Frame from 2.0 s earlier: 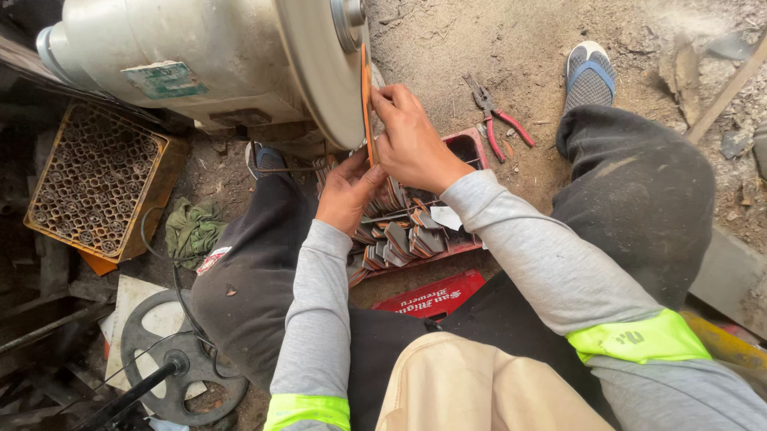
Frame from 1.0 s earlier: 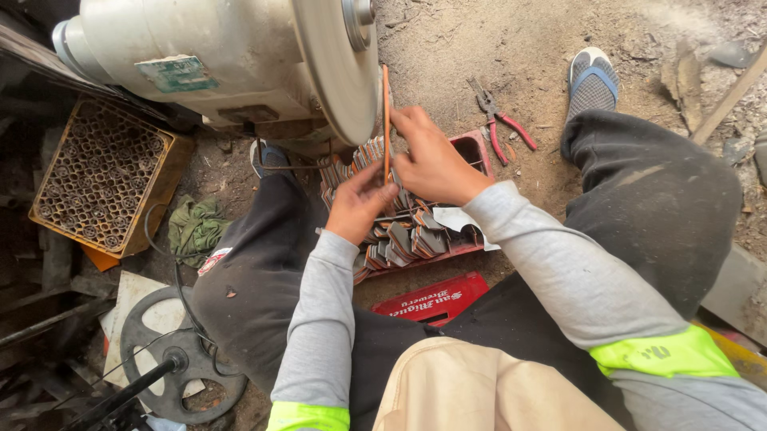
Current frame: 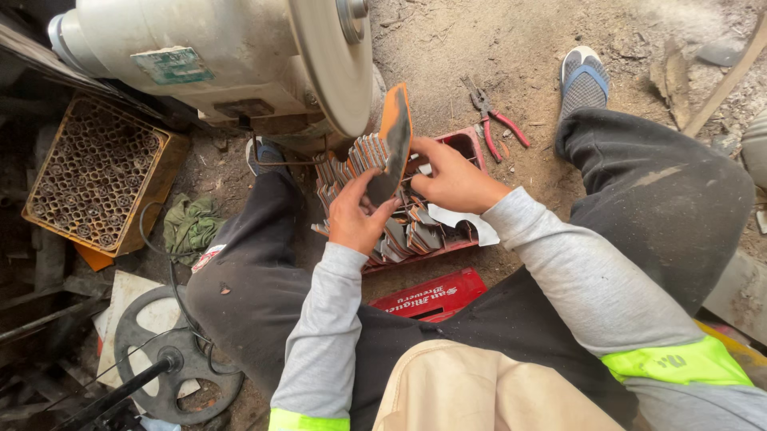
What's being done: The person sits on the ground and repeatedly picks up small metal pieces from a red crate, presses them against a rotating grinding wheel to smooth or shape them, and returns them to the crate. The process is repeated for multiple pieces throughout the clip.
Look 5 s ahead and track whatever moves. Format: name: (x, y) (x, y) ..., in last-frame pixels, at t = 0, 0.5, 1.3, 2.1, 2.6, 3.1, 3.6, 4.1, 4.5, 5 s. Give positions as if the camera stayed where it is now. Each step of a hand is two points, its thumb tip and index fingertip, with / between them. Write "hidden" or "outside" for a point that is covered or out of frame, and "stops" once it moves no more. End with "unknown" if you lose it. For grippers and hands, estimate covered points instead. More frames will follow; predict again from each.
orange and black flat blade-shaped piece: (392, 144) (365, 64) (410, 170) (366, 81) (385, 159) (365, 90) (378, 164) (362, 102) (381, 172) (393, 186)
left hand: (394, 207)/(376, 176) (371, 142)/(377, 140) (405, 209)/(382, 190) (374, 155)/(384, 147) (393, 205)/(374, 177) (372, 161)/(385, 153) (387, 206)/(374, 180) (377, 166)/(387, 157) (394, 213)/(378, 181) (385, 216)/(370, 173)
right hand: (416, 181)/(391, 148) (381, 120)/(372, 66) (439, 172)/(425, 156) (390, 125)/(372, 82) (420, 168)/(392, 150) (391, 130)/(374, 97) (419, 170)/(390, 156) (391, 133)/(373, 101) (418, 169)/(391, 162) (427, 155)/(411, 144)

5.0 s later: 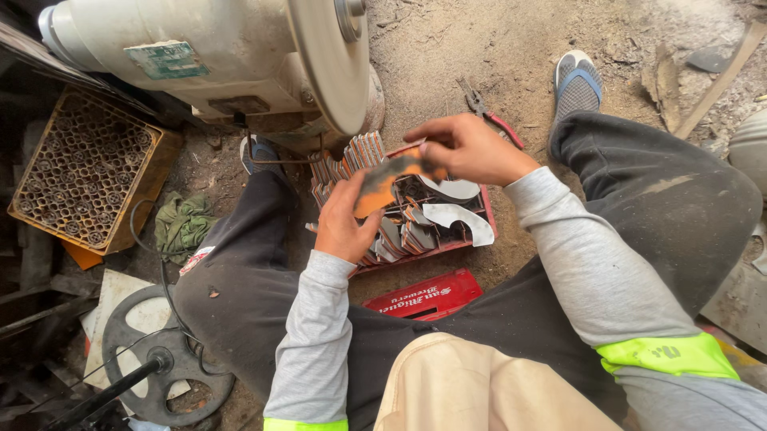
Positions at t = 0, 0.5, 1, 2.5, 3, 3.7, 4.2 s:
orange and black flat blade-shaped piece: (389, 180) (402, 134) (370, 64) (467, 221) (464, 214) stops
grey flat curved piece: (453, 188) (453, 188) (453, 188) (453, 188) (433, 169) (451, 230) (448, 121)
left hand: (380, 213)/(366, 171) (431, 208)/(395, 167) (383, 163)/(385, 142) (407, 231)/(391, 206) (410, 232)/(394, 206) (414, 226)/(398, 198) (406, 197)/(409, 179)
right hand: (423, 153)/(407, 141) (418, 160)/(423, 149) (395, 123)/(379, 83) (478, 218)/(469, 213) (461, 194)/(453, 178) (484, 210)/(471, 198) (423, 139)/(414, 91)

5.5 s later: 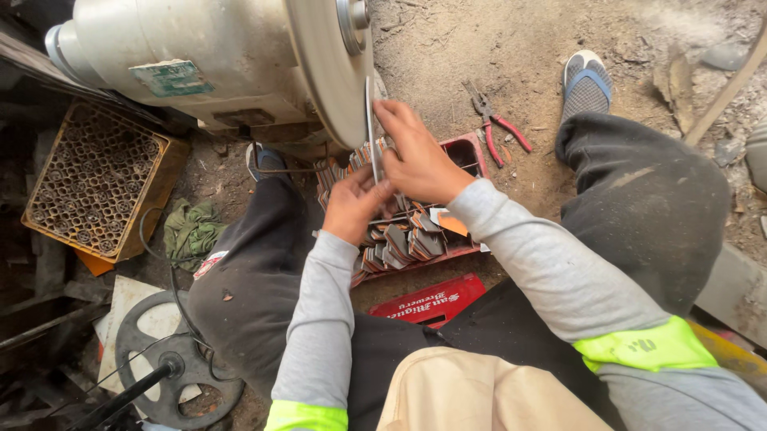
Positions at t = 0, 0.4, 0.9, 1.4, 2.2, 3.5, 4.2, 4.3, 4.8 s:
grey flat curved piece: (372, 129) (367, 109) (398, 157) (366, 97) (408, 180) (371, 149) (364, 111) (368, 120) (421, 176)
left hand: (388, 185)/(391, 167) (376, 163)/(382, 157) (402, 215)/(383, 183) (377, 150)/(379, 147) (446, 250)/(423, 228) (394, 205)/(390, 180) (386, 165)/(386, 147) (388, 174)/(389, 155) (452, 228)/(449, 214)
right hand: (393, 151)/(378, 103) (386, 136)/(375, 90) (406, 161)/(394, 140) (389, 118)/(373, 70) (433, 202)/(421, 174) (402, 163)/(376, 125) (387, 137)/(371, 95) (391, 144)/(375, 103) (424, 193)/(415, 169)

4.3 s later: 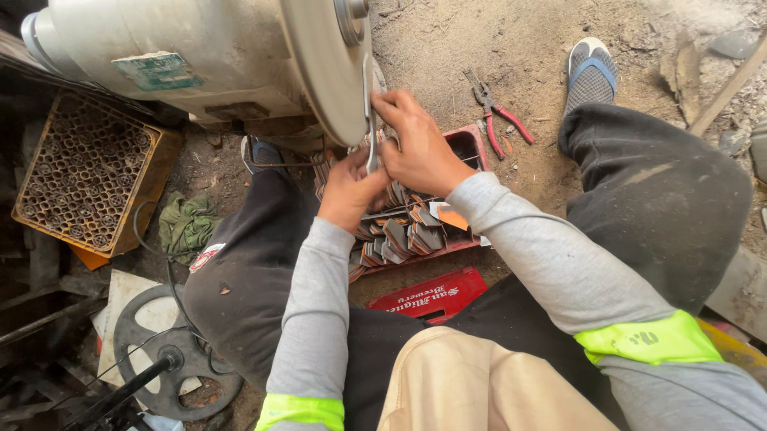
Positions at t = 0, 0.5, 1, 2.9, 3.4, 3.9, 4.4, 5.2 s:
orange and black flat blade-shaped piece: (452, 217) (452, 217) hidden hidden (350, 241) (361, 258) (361, 238) hidden
grey flat curved piece: (369, 114) (424, 172) (455, 222) (389, 218) (361, 218) (370, 234) (370, 221) hidden
pale grey flat curved piece: hidden (465, 221) hidden hidden (356, 227) (362, 243) (364, 227) hidden
left hand: (390, 171)/(391, 150) (456, 226)/(453, 212) (445, 247)/(429, 226) unknown
right hand: (393, 139)/(377, 96) (427, 190)/(417, 164) (485, 222)/(492, 197) (418, 238)/(412, 201) (382, 261)/(364, 226) (387, 282)/(362, 239) (384, 258)/(372, 223) (408, 220)/(410, 204)

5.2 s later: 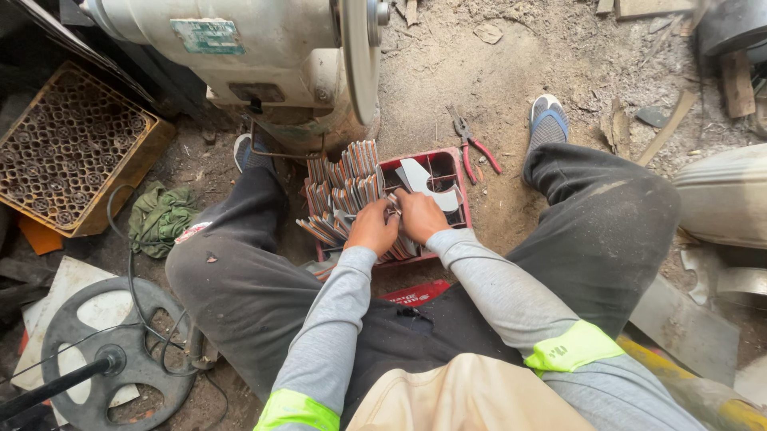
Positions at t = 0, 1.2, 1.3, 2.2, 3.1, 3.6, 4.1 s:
grey flat curved piece: (422, 183) (422, 183) (422, 183) (422, 183) (400, 129) (378, 88) (386, 132)
left hand: (397, 217)/(390, 207) (391, 210)/(389, 204) (397, 215)/(394, 210) (397, 217)/(391, 194) (406, 198)/(375, 158) (381, 150)/(378, 148) (378, 190)/(370, 162)
right hand: (398, 216)/(402, 201) (396, 208)/(405, 190) (397, 206)/(400, 189) (409, 212)/(411, 206) (393, 163)/(405, 113) (395, 113)/(387, 74) (398, 146)/(384, 124)

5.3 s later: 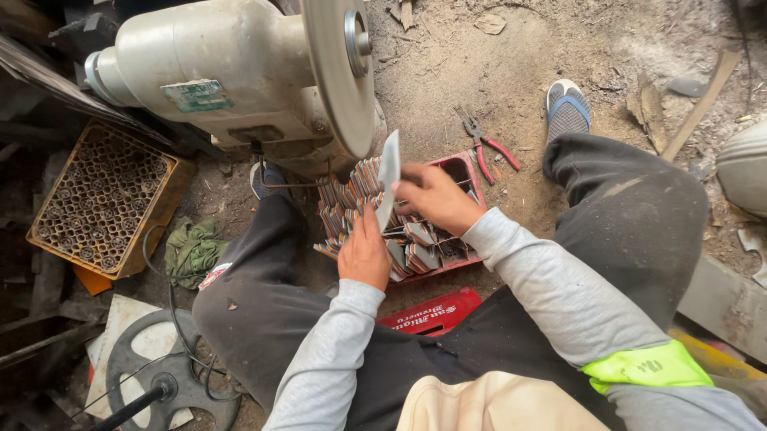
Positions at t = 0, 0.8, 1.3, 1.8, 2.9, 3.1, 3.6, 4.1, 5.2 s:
grey flat curved piece: (388, 180) (370, 126) (392, 169) (371, 118) (378, 133) (371, 115) (376, 182) (416, 193) (374, 153)
left hand: (379, 239)/(369, 200) (380, 179)/(381, 171) (377, 227)/(367, 192) (382, 171)/(382, 160) (384, 190)/(380, 169) (380, 170)/(381, 166) (391, 234)/(384, 209) (417, 238)/(394, 204) (391, 198)/(391, 184)
right hand: (395, 191)/(382, 179) (384, 144)/(375, 110) (407, 189)/(383, 172) (385, 141)/(376, 103) (391, 161)/(381, 117) (385, 139)/(375, 98) (397, 211)/(382, 165) (436, 193)/(435, 175) (392, 170)/(378, 135)

